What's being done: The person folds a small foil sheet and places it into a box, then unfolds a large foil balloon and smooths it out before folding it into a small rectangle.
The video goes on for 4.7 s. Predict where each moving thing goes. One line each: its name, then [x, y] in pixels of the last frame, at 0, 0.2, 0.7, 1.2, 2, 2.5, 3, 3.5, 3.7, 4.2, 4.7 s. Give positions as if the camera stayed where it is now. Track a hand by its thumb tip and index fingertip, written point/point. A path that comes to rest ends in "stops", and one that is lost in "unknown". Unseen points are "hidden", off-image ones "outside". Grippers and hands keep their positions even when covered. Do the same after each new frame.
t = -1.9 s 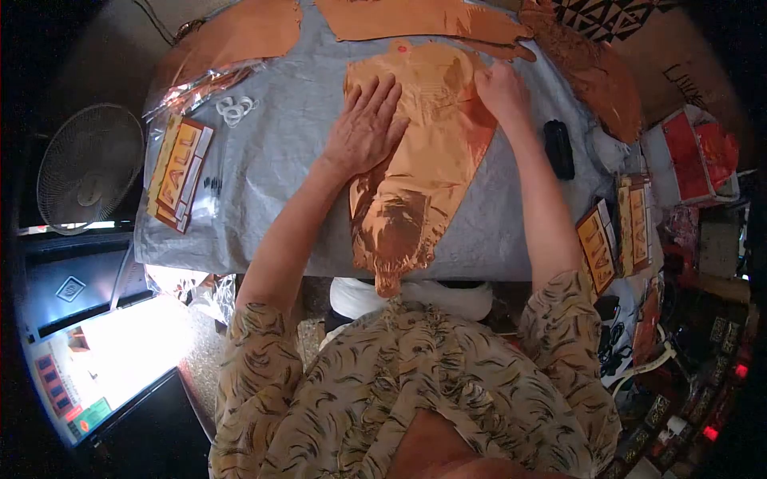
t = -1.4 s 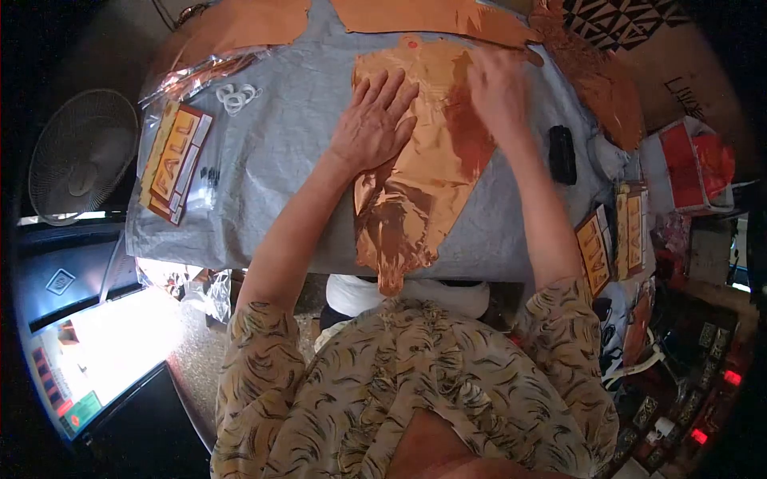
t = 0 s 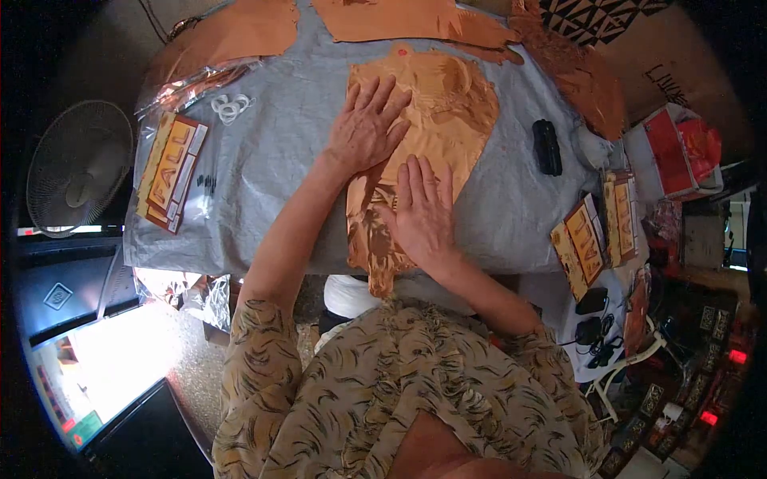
left hand: [405, 124]/[406, 91] [405, 124]/[406, 91] [408, 127]/[409, 93] [409, 129]/[417, 98] [409, 130]/[415, 99] [411, 131]/[414, 98] [413, 130]/[417, 98] [410, 127]/[408, 88] [380, 105]/[381, 71] [370, 116]/[358, 76] unknown
right hand: [381, 208]/[404, 167] [388, 200]/[402, 163] [420, 163]/[422, 133] [443, 129]/[447, 105] [431, 136]/[430, 112] [418, 156]/[419, 132] [422, 154]/[423, 133] [419, 119]/[419, 97] [419, 123]/[419, 98] [419, 121]/[420, 97] [415, 125]/[411, 99]

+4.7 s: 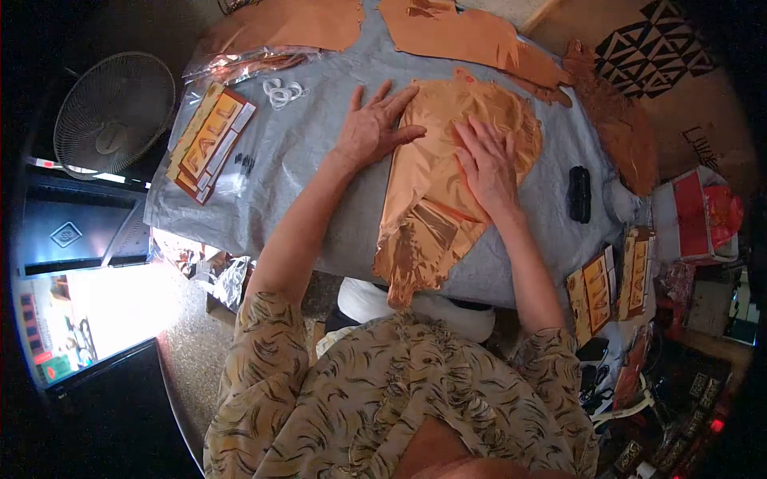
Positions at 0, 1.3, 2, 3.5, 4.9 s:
right hand: [462, 150]/[462, 124] [456, 158]/[451, 132] [432, 190]/[423, 160] [389, 299]/[385, 253] [457, 164]/[457, 130]

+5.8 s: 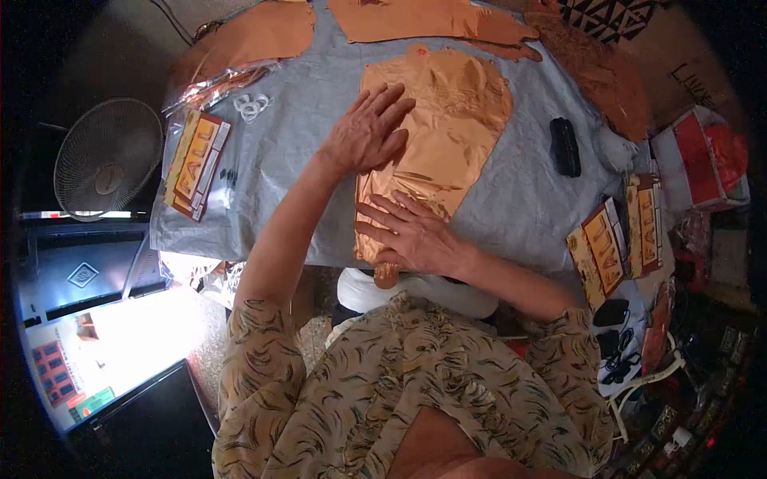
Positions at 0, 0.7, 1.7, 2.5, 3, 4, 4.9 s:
left hand: [402, 132]/[408, 101] [418, 121]/[414, 94] [417, 119]/[413, 91] [417, 120]/[423, 94] [418, 120]/[421, 93] stops
right hand: [377, 264]/[355, 225] [396, 215]/[402, 168] [412, 188]/[417, 157] [447, 143]/[442, 118] [445, 137]/[440, 112] [407, 206]/[388, 179] [492, 79]/[509, 80]

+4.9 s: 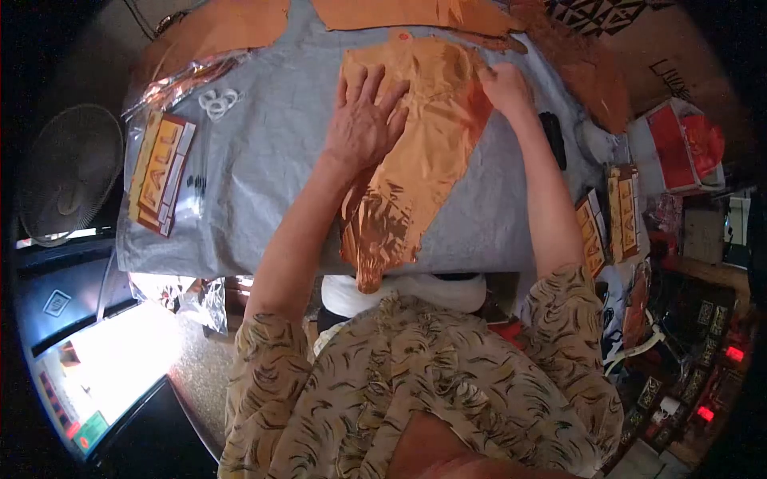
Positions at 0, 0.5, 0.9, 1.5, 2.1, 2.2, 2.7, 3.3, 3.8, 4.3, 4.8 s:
left hand: [405, 111]/[406, 82] [402, 112]/[408, 85] [403, 113]/[409, 86] [402, 111]/[406, 87] [403, 110]/[405, 87] [402, 111]/[403, 88] [404, 113]/[398, 77] [406, 113]/[392, 76] [395, 106]/[384, 71] [404, 128]/[419, 95] [396, 123]/[407, 98]
right hand: [479, 71]/[495, 72] [453, 57]/[469, 66] [457, 27]/[463, 26] [436, 114]/[447, 82] [420, 117]/[420, 81] [421, 118]/[418, 81] [422, 121]/[418, 81] [426, 122]/[413, 89] [426, 120]/[414, 89] [428, 118]/[416, 89] [427, 95]/[416, 79]

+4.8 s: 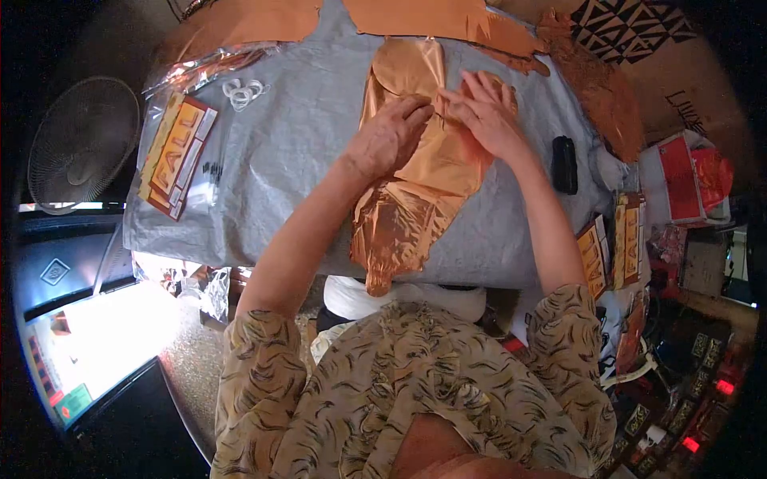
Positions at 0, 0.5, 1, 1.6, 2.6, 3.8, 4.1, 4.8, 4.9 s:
left hand: [418, 133]/[431, 109] [417, 130]/[428, 111] [417, 126]/[426, 111] [419, 127]/[428, 106] [421, 128]/[430, 105] [386, 121]/[390, 101] [383, 116]/[388, 97] [424, 124]/[423, 82] [423, 123]/[423, 85]
right hand: [451, 109]/[441, 92] [442, 70]/[438, 50] [439, 77]/[441, 49] [432, 90]/[421, 65] unknown

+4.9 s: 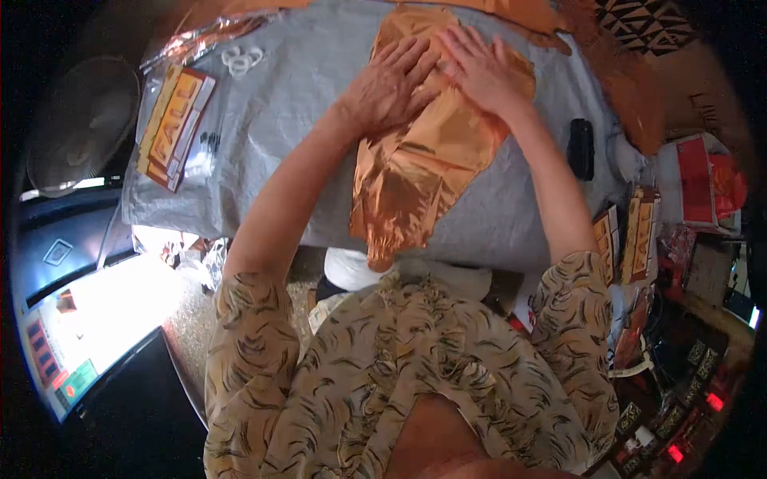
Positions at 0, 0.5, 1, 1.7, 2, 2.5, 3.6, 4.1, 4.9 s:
copper foil balloon: [429, 132] [416, 138] [421, 142] [426, 143] [427, 138] [414, 137] [407, 135] stops
left hand: [434, 92]/[435, 53] [429, 89]/[434, 57] [429, 93]/[436, 67] [432, 89]/[441, 59] [431, 89]/[443, 61] [430, 89]/[444, 63] [422, 95]/[438, 70] [406, 66]/[419, 58] [462, 66]/[460, 43]
right hand: [443, 65]/[442, 31] [375, 208]/[351, 175] [370, 280]/[346, 245] [405, 246]/[400, 216] [509, 99]/[534, 102] [473, 59]/[485, 61] [427, 118]/[447, 84] [424, 118]/[447, 82] [411, 123]/[421, 85]

